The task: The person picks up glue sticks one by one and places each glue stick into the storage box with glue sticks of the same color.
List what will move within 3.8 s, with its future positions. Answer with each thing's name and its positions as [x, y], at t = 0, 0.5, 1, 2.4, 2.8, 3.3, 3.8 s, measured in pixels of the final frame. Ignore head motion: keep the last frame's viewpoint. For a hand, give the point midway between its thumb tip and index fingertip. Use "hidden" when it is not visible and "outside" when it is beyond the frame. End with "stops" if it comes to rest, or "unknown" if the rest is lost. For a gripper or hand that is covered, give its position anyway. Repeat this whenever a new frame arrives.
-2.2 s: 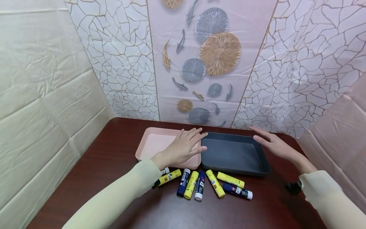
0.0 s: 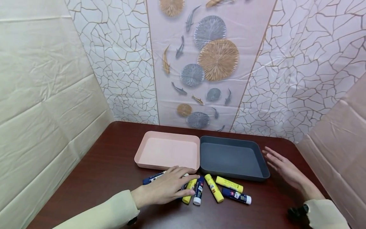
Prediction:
blue glue stick with white cap: [153, 178] [153, 178] [153, 178] [153, 178] [153, 178] [168, 176] [167, 177]
left hand: [200, 183] [193, 183] [186, 183] [168, 173] [166, 175] [164, 176] [163, 177]
right hand: [267, 150] [266, 153] [264, 156] stops

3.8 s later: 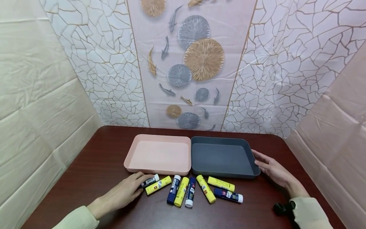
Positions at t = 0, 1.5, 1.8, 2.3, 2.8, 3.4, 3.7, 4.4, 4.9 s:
blue glue stick with white cap: [149, 182] [155, 163] [159, 154] [161, 144] [163, 140] [166, 135] [167, 138] [169, 143] [169, 143]
left hand: [153, 181] [160, 162] [164, 154] [166, 143] [169, 140] [172, 135] [172, 138] [174, 143] [175, 143]

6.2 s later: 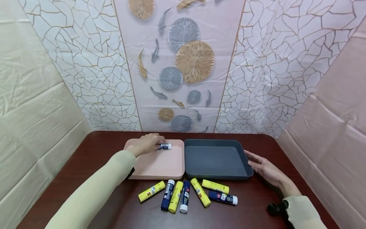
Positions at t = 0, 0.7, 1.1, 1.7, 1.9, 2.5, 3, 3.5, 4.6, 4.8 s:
left hand: [167, 144] [164, 146] [161, 154] [158, 168] [158, 170] [158, 181] [158, 184] [160, 187] [159, 185] [159, 183]

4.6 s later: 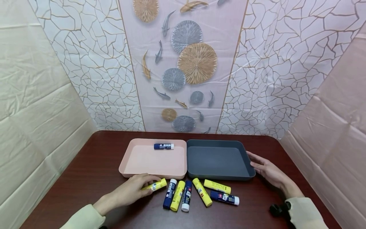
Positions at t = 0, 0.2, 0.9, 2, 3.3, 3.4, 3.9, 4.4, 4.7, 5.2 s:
yellow glue stick: [154, 187] [155, 185] [158, 180] [166, 167] [186, 154] [187, 153] [192, 148] [199, 145] [204, 143] [209, 143]
left hand: [161, 183] [162, 182] [165, 177] [173, 165] [191, 153] [192, 152] [197, 147] [204, 144] [209, 141] [214, 142]

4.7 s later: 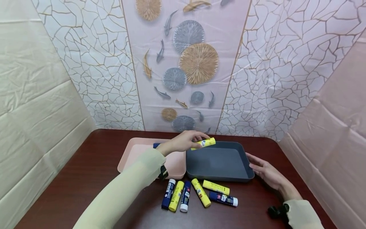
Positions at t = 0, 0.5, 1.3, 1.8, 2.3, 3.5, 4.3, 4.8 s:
yellow glue stick: [204, 144] [208, 144] [215, 146] [216, 145] [212, 149] [210, 148] stops
left hand: [209, 141] [214, 142] [221, 144] [221, 144] [218, 148] [218, 144] [214, 142] [214, 141]

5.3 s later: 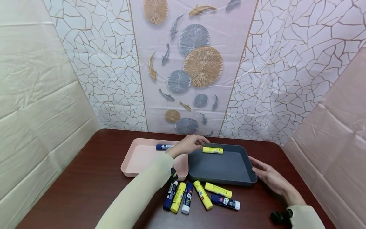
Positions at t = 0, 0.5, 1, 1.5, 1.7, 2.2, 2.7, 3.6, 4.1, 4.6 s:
blue glue stick with white cap: [171, 195] [171, 195] [171, 195] [171, 195] [171, 195] [171, 195] [169, 195] [162, 191] stops
left hand: [209, 144] [196, 148] [182, 161] [175, 174] [175, 178] [177, 182] [177, 190] [173, 196] [171, 191] [169, 192]

